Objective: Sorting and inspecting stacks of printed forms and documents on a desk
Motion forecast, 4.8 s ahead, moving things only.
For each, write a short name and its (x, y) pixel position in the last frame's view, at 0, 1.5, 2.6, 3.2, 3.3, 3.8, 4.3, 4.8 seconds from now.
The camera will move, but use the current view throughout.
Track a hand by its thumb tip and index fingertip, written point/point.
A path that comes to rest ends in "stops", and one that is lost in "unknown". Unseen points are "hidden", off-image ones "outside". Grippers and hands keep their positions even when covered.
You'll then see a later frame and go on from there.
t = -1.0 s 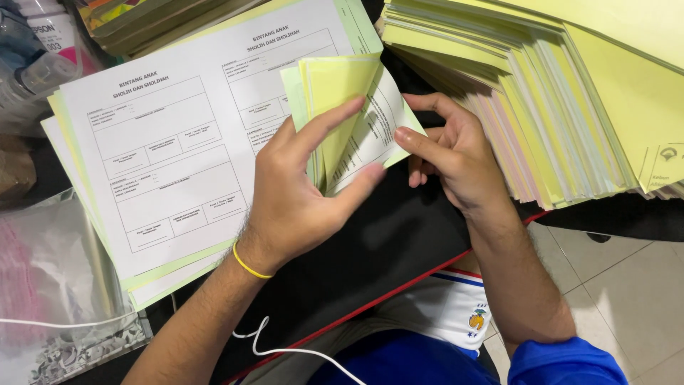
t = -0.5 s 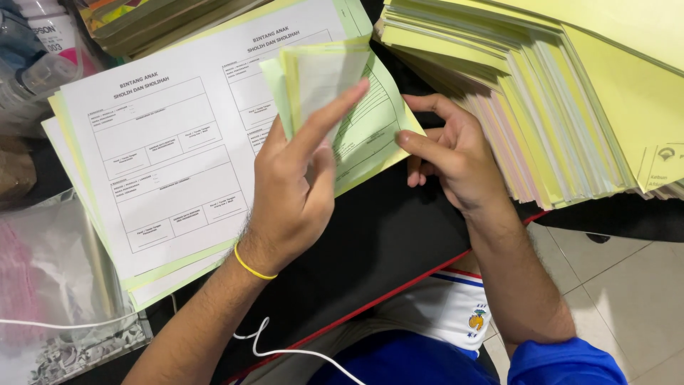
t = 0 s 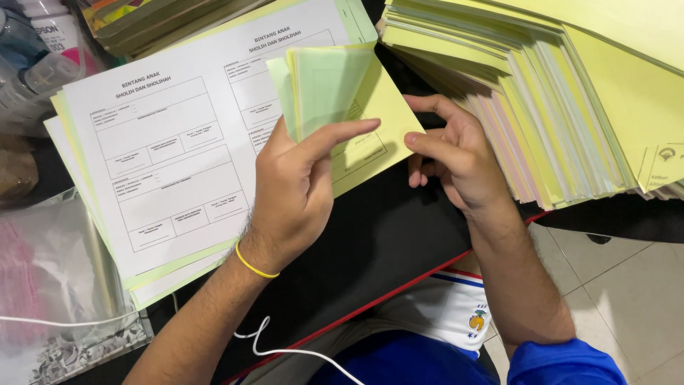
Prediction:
stack of white, green and yellow printed forms: (229, 144) (231, 146) (231, 145) (258, 198) (277, 258) (300, 339) (285, 368) (279, 348)
left hand: (319, 147)/(355, 101) (336, 135)/(332, 93) (339, 156)/(336, 85) (353, 190)/(402, 142) (411, 298)/(466, 277) outside outside outside
right hand: (407, 138)/(400, 107) (410, 138)/(400, 107) (409, 132)/(401, 109) (447, 110)/(437, 123) (467, 126)/(455, 113) (392, 262)/(371, 255) (374, 294)/(354, 274) (491, 262)/(517, 176)

